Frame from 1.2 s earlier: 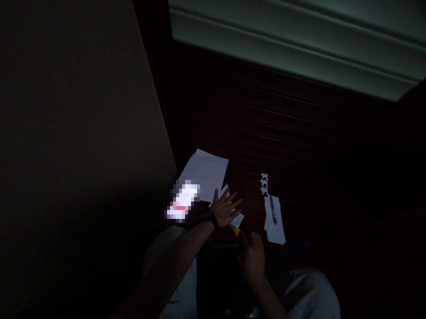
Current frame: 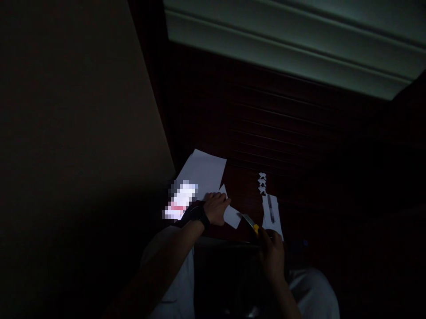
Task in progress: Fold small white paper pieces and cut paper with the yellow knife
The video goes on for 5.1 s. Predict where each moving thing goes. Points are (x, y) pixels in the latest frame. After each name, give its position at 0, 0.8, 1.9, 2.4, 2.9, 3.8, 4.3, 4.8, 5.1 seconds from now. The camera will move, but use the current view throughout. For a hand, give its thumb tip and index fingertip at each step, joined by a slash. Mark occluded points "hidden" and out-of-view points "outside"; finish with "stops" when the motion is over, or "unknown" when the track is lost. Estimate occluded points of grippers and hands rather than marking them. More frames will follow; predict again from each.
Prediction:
yellow utility knife: (256, 228) (254, 225) (253, 231) (250, 232) (247, 231) (241, 230) stops
left hand: (222, 218)/(230, 205) (232, 211)/(232, 209) (233, 213)/(236, 211) (237, 206)/(240, 199) (237, 210)/(241, 199) stops
right hand: (265, 241)/(260, 228) (259, 233)/(257, 223) (255, 230)/(250, 226) (249, 230)/(248, 230) (251, 232)/(248, 227) (247, 233)/(244, 230) (249, 236)/(242, 228) (251, 241)/(244, 232) (250, 240)/(243, 233)

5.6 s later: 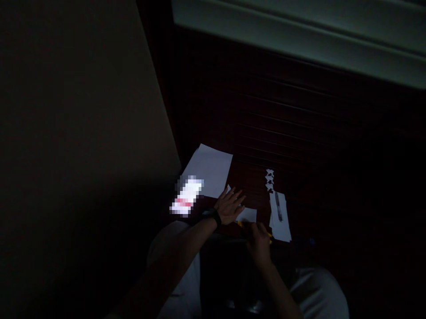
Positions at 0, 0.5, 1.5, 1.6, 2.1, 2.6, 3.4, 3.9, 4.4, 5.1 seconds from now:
yellow utility knife: (243, 226) (241, 226) (246, 228) (246, 228) (248, 231) (252, 226) (256, 225) (252, 229) (244, 228) (242, 227)
folded white paper strip: (243, 214) (242, 214) (240, 212) (240, 211) (234, 214) (234, 213) (238, 216) stops
right hand: (254, 237)/(246, 228) (252, 238)/(243, 228) (254, 239)/(242, 224) (254, 240)/(241, 222) (256, 243)/(243, 233) (262, 234)/(254, 229) (257, 234)/(248, 221) (253, 228)/(249, 224) (248, 227)/(246, 224) (248, 229)/(243, 224)

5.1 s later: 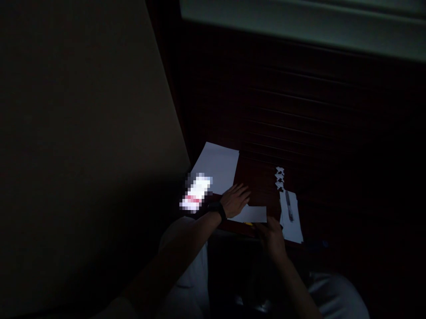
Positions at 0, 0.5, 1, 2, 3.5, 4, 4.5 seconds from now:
yellow utility knife: (253, 226) (253, 226) (260, 232) (241, 230) (279, 228) (285, 214) (275, 217)
folded white paper strip: (248, 214) (248, 215) (248, 218) (247, 220) (246, 220) (251, 226) (255, 224)
left hand: (249, 200)/(252, 192) (248, 196)/(252, 190) (248, 196)/(252, 192) (247, 201)/(252, 194) (249, 196)/(253, 188) (253, 243)/(259, 219) (256, 238)/(258, 219)
right hand: (259, 229)/(253, 223) (260, 229)/(254, 225) (264, 232)/(256, 232) (252, 241)/(244, 228) (286, 243)/(285, 229) (284, 218)/(286, 217) (264, 223)/(271, 218)

